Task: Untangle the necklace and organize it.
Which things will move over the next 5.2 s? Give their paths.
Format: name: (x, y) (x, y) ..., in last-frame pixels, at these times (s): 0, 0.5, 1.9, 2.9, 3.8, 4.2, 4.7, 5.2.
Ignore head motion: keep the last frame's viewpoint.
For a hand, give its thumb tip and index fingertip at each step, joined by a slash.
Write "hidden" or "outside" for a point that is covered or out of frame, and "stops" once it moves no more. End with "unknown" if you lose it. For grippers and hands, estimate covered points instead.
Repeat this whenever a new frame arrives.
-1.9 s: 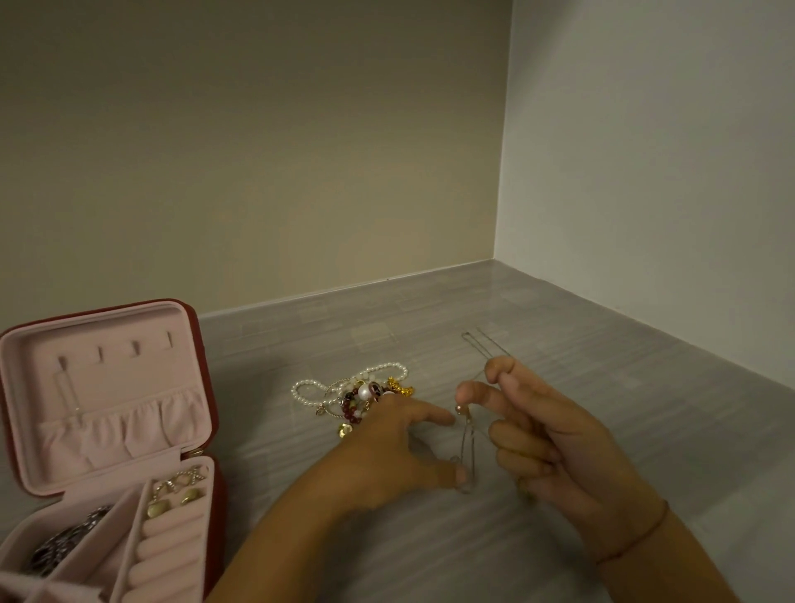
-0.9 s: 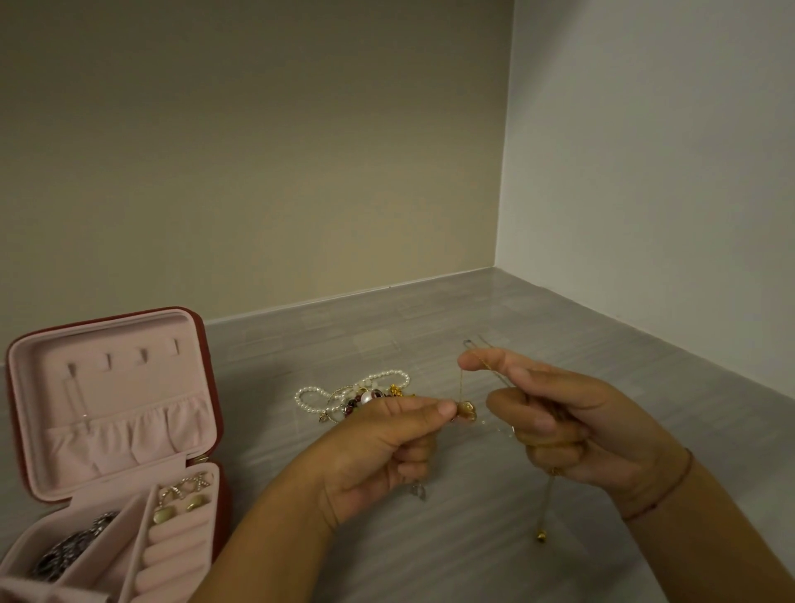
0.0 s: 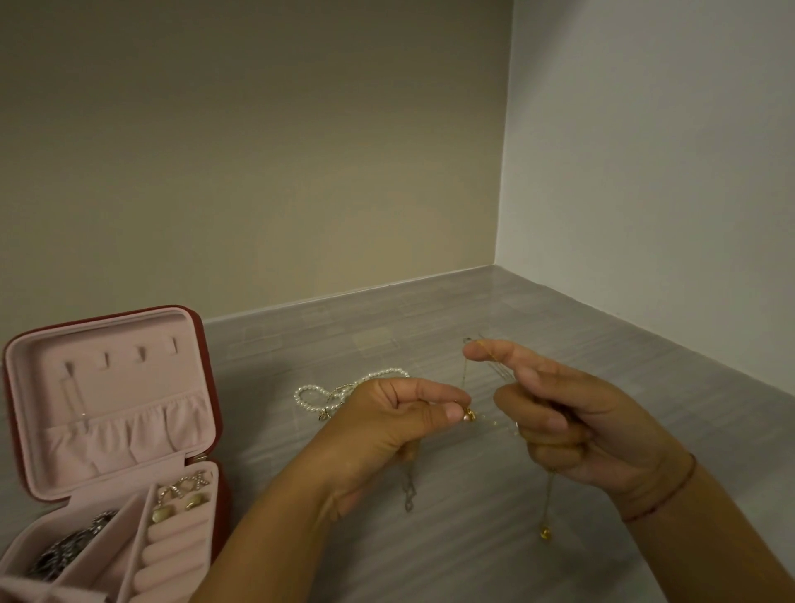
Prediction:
thin gold necklace with ball pendant: hidden (547, 485) (602, 485) (572, 315) (528, 366) (529, 365) (510, 389) (510, 389)
left hand: (463, 416)/(470, 404) (461, 393)/(471, 394) (440, 323)/(458, 335) (420, 265)/(430, 269) (451, 339)/(446, 345) (462, 345)/(456, 347) (448, 348)/(442, 351) (426, 468)/(409, 464)
right hand: (505, 371)/(460, 349) (513, 365)/(464, 329) (511, 381)/(502, 390) (549, 444)/(523, 440) (544, 418)/(557, 434) (536, 427)/(556, 440) (542, 428)/(557, 412) (430, 459)/(418, 439)

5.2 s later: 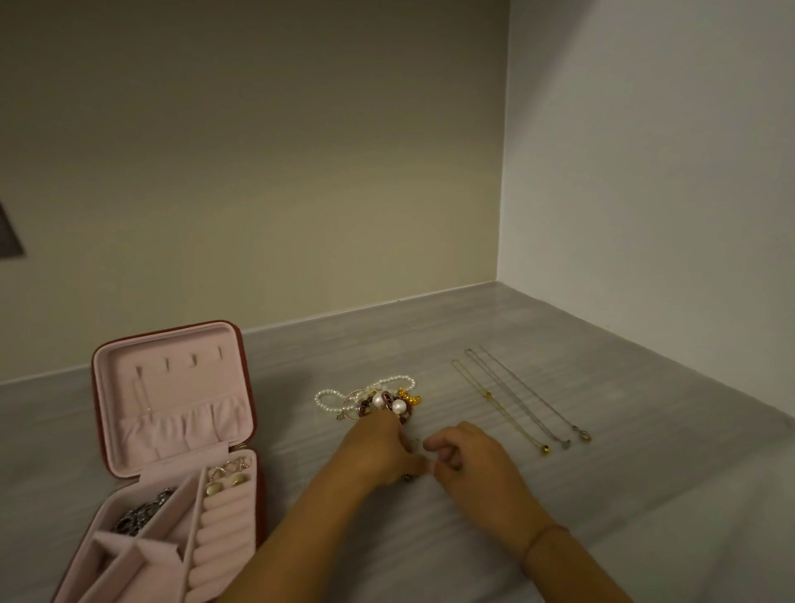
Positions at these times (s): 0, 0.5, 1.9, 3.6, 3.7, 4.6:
silver necklace with round bead pendant: (416, 459) (423, 453) (448, 482) (462, 389) (457, 386) (466, 407)
left hand: (427, 460)/(413, 457) (423, 426)/(424, 438) (450, 428)/(446, 413) (384, 358)/(393, 355) (384, 346)/(388, 349) (419, 350)/(422, 348)
right hand: (430, 451)/(421, 435) (430, 440)/(424, 440) (464, 400)/(441, 406) (534, 418)/(526, 410) (526, 422)/(522, 417) (514, 481)/(505, 457)

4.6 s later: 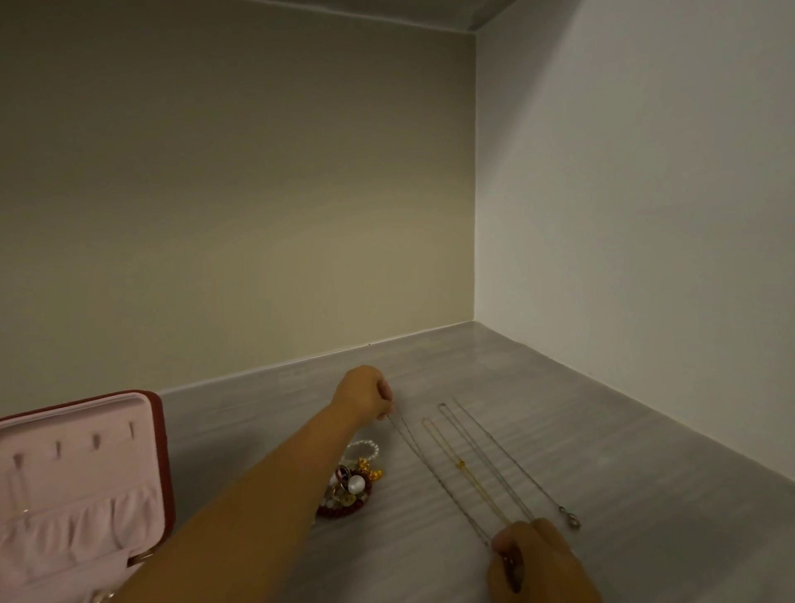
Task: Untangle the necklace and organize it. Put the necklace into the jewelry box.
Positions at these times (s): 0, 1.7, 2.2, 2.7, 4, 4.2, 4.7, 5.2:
silver necklace with round bead pendant: (439, 479) hidden (446, 468) (438, 434) (74, 533) (62, 546) (58, 555) (54, 553)

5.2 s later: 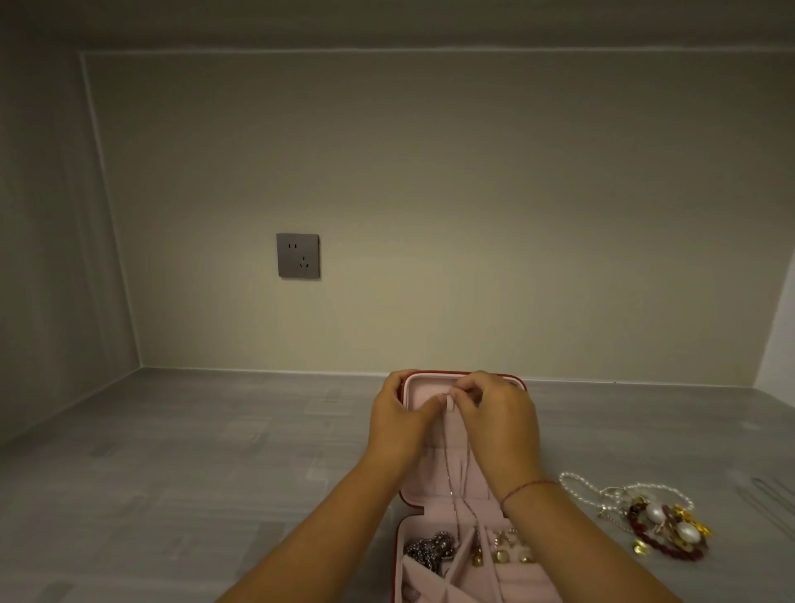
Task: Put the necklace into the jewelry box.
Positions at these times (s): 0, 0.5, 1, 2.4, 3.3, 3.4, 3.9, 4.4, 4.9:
silver necklace with round bead pendant: (457, 482) (456, 484) (452, 478) (462, 448) (465, 431) (458, 420) (445, 432) (442, 426) (442, 426)
left hand: (443, 393)/(428, 372) (445, 403)/(428, 380) (410, 406)/(390, 379) (464, 446)/(473, 456) (424, 453)/(433, 434) (429, 455)/(437, 444) (430, 455)/(437, 445) (547, 450)/(546, 445) (748, 524)/(737, 514)
right hand: (457, 385)/(454, 388) (456, 429)/(464, 426) (450, 474)/(452, 484) (477, 472)/(466, 468) (476, 404)/(470, 405) (474, 385)/(468, 385) (463, 428)/(453, 419) (621, 528)/(618, 518) outside

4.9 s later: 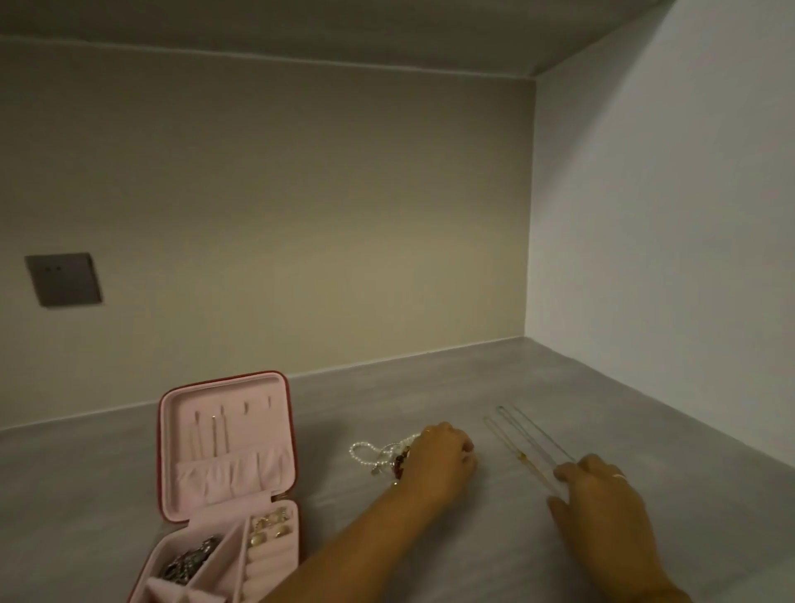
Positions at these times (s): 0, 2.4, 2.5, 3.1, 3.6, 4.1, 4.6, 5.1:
thin gold necklace with ball pendant: (523, 459) (519, 458) (515, 442) (387, 419) (284, 457) (244, 479) (242, 482) (241, 488)
left hand: (468, 445)/(468, 439) (480, 391)/(494, 395) (478, 381)/(485, 379) (369, 333)/(358, 325) (288, 394)/(278, 386) (241, 393)/(229, 387) (234, 404)/(226, 397) (228, 415)/(224, 407)

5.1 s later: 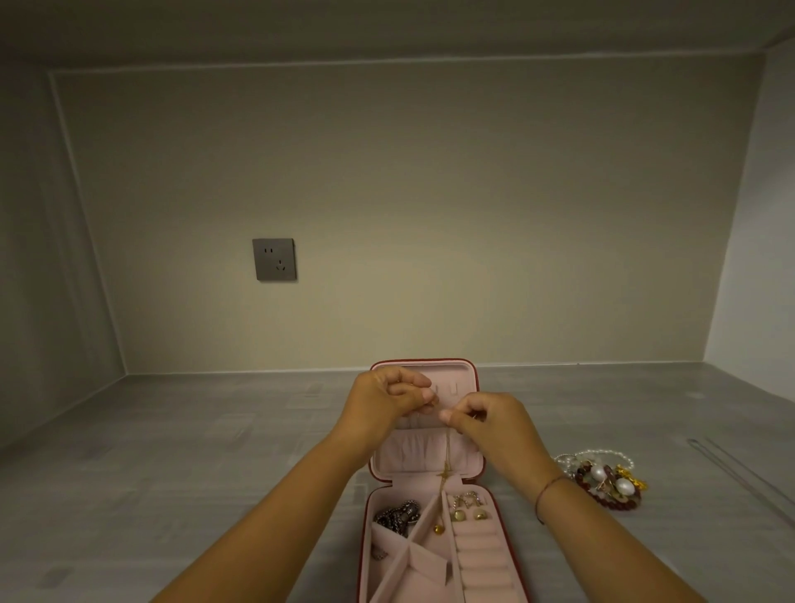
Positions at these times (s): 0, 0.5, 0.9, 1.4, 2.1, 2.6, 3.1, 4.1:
thin gold necklace with ball pendant: (446, 465) (444, 467) (439, 469) (444, 459) (437, 453) (435, 405) (436, 433) (442, 438)
left hand: (432, 394)/(430, 386) (441, 392)/(439, 381) (437, 386)/(437, 377) (436, 400)/(436, 402) (412, 378)/(414, 391) (423, 412)/(428, 423) (420, 460)/(409, 430) (442, 426)/(451, 420)
right hand: (437, 412)/(445, 426) (437, 435)/(443, 431) (437, 434)/(446, 434) (456, 394)/(455, 398) (442, 373)/(451, 386) (442, 410)/(441, 423) (432, 452)/(422, 463) (427, 457)/(430, 414)

